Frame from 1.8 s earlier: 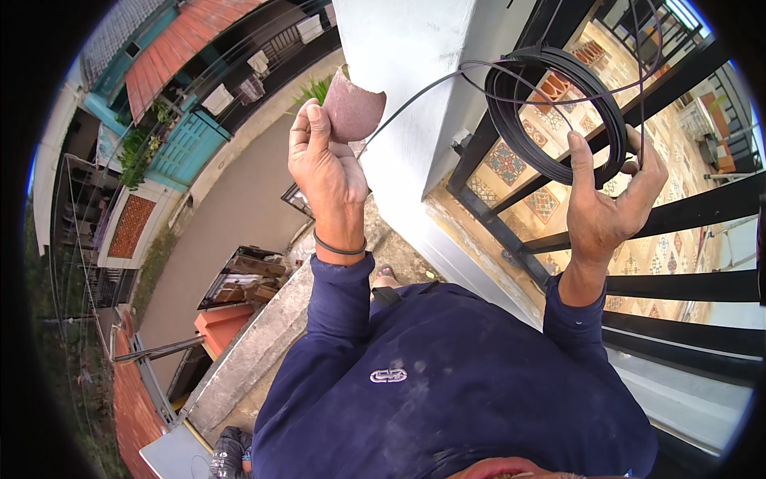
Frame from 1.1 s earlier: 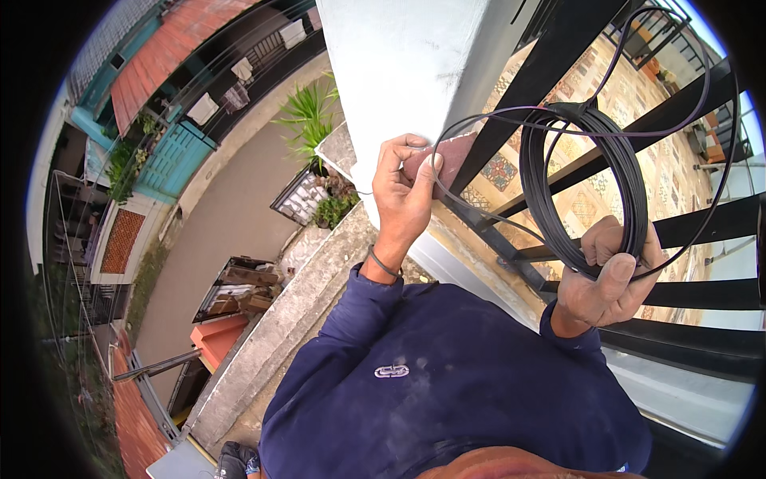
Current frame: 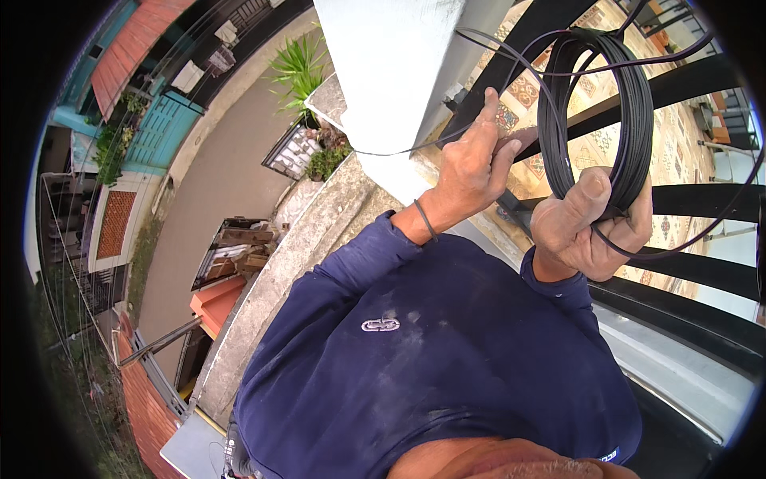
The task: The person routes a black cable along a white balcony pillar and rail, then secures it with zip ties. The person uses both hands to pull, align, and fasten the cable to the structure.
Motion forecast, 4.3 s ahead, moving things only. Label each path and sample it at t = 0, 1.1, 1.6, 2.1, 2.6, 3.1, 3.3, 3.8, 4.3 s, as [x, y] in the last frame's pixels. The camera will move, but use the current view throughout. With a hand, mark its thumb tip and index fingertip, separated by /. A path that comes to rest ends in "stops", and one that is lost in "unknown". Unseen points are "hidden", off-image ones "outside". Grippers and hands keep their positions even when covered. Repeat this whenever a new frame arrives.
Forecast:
coiled black cable: [595, 126] [599, 95] [588, 88] [571, 107] [572, 104] [614, 134] [595, 118] [566, 80] [504, 42]
reddish-brown sandpaper piece: hidden [370, 87] [417, 3] outside outside [457, 134] [494, 165] [413, 137] [445, 126]
left hand: [511, 149]/[501, 120] [399, 104]/[374, 106] [473, 38]/outside [472, 36]/outside [465, 31]/outside [439, 151]/[465, 115] [476, 182]/[490, 140] [392, 124]/[355, 105] [429, 68]/[399, 32]
right hand: [592, 172]/[618, 151] [548, 114]/[666, 127] [525, 115]/[646, 115] [514, 172]/[639, 173] [556, 207]/[588, 138] [632, 249]/[661, 190] [599, 226]/[656, 197] [600, 154]/[626, 136] [550, 103]/[565, 102]

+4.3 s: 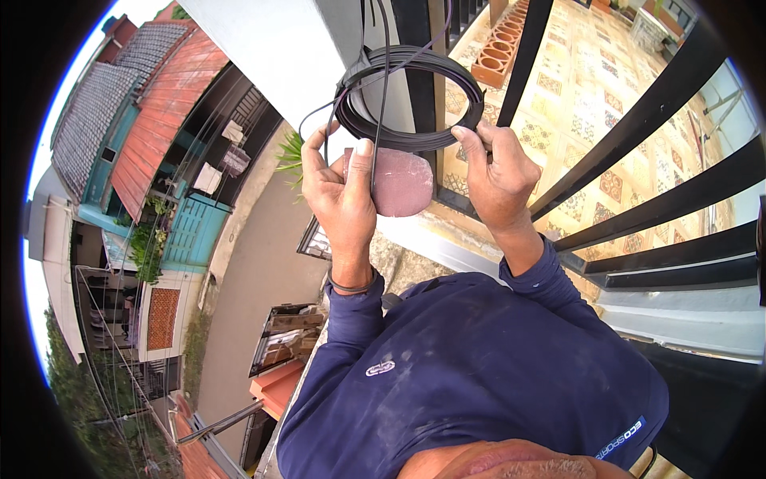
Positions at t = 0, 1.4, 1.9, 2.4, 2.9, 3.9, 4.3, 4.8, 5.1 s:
coiled black cable: [409, 98] [511, 56] [530, 66] [493, 47] [529, 64] [502, 68] [510, 65] [511, 53] [507, 45]
reddish-brown sandpaper piece: [393, 182] [461, 121] [440, 143] [418, 167] [396, 191] [407, 215] [429, 213] [454, 212] [468, 211]
left hand: [362, 144]/[336, 124] [470, 109]/[440, 77] [491, 106]/[447, 62] [482, 110]/[464, 77] [373, 184]/[353, 166] [416, 196]/[404, 178] [444, 168]/[438, 153] [469, 161]/[462, 152] [459, 182]/[458, 165]
right hand: [471, 127]/[482, 119] [552, 67]/[539, 61] [609, 98]/[565, 98] [563, 68]/[511, 61] [553, 120]/[537, 89] [413, 211]/[406, 191] [444, 143]/[446, 113] [431, 104]/[451, 69] [427, 88]/[442, 55]

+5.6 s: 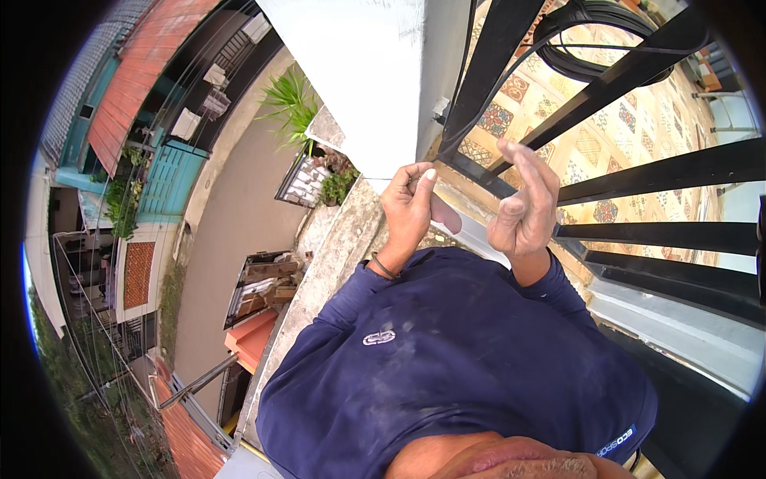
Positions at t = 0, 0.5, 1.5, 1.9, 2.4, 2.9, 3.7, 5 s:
reddish-brown sandpaper piece: [442, 212] [416, 192] [382, 55] [402, 10] [403, 53] [403, 84] [367, 116] [369, 172]
left hand: [431, 169]/[429, 163] [404, 172]/[384, 147] [388, 84]/[389, 61] [428, 49]/[427, 3] [415, 32]/outside [427, 118]/[407, 90] [401, 131]/[375, 119] [361, 171]/[362, 165]
right hand: [493, 185]/[515, 138] [416, 193]/[412, 182] [403, 167]/[421, 112] [437, 163]/[456, 120] [438, 178]/[447, 141] [470, 197]/[471, 183] [475, 231]/[477, 223] [447, 242]/[450, 230]

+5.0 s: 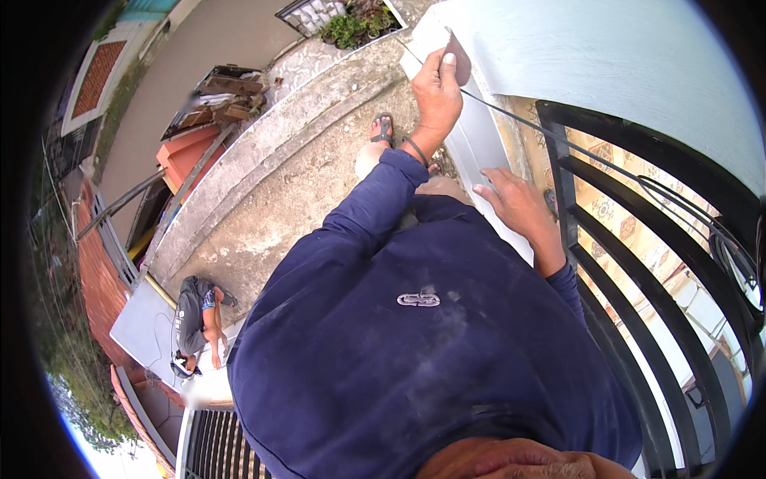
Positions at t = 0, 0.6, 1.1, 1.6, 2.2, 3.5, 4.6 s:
reddish-brown sandpaper piece: [451, 56] [453, 99] [441, 22] [439, 24] [433, 25] [464, 54] [451, 36]
left hand: [445, 51]/[447, 43] [449, 108]/[451, 97] [468, 34]/[456, 20] [456, 22]/[453, 34] [444, 30]/[445, 38] [460, 36]/[454, 41] [452, 29]/[447, 23]
right hand: [482, 187]/[489, 174] [514, 70]/[495, 63] [492, 38]/[478, 33] [481, 39]/[470, 35] [461, 39]/[456, 33] [455, 93]/[468, 65] [451, 156]/[452, 131]

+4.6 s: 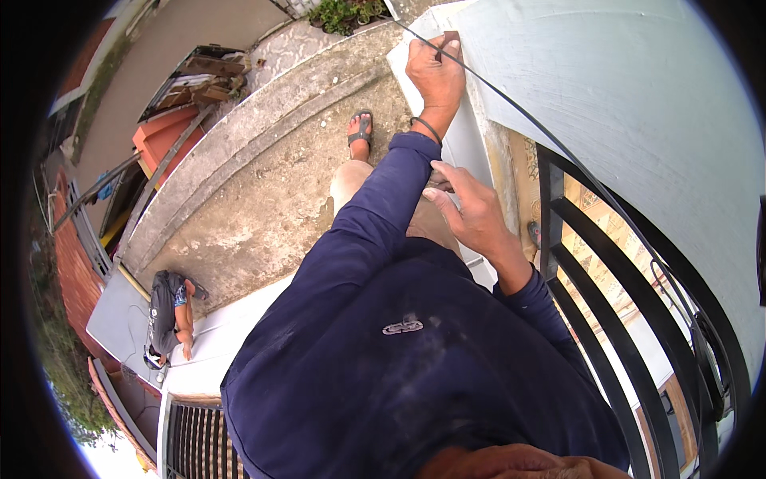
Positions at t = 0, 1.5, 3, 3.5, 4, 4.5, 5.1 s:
reddish-brown sandpaper piece: [448, 44] outside [461, 21] [423, 14] [476, 11] [438, 138] [473, 121]
left hand: [449, 36]/[444, 29] outside [472, 23]/[474, 18] [431, 19]/[432, 12] [473, 6]/[474, 5] [440, 129]/[434, 132] [474, 96]/[461, 105]
right hand: [432, 192]/[435, 163] [619, 265]/[636, 231] [618, 206]/[647, 227] [629, 226]/[650, 223] [636, 240]/[645, 220] [634, 221]/[646, 214] [500, 249]/[538, 219]

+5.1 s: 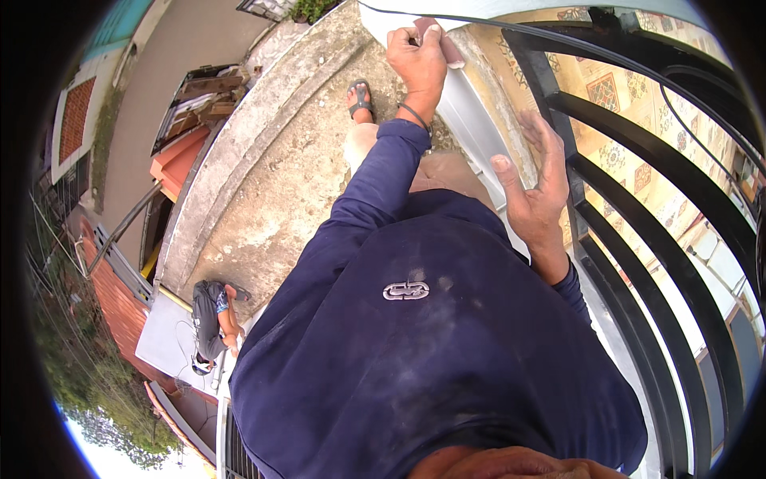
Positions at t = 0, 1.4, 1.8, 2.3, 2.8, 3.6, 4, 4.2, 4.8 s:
reddish-brown sandpaper piece: [439, 42] [432, 62] [422, 66] [413, 60] [434, 90] [413, 19] outside outside outside
left hand: [431, 17]/[421, 29] [417, 43]/[421, 54] [406, 68]/[405, 80] [394, 42]/[395, 42] [428, 84]/[421, 85] [403, 13]/[388, 4] outside outside outside
right hand: [493, 158]/[530, 113] [476, 115]/[481, 98] [424, 72]/[431, 71] [424, 67]/[417, 74] [440, 88]/[433, 87] [421, 29]/[412, 33] outside/[387, 1] [390, 1]/[383, 3] outside

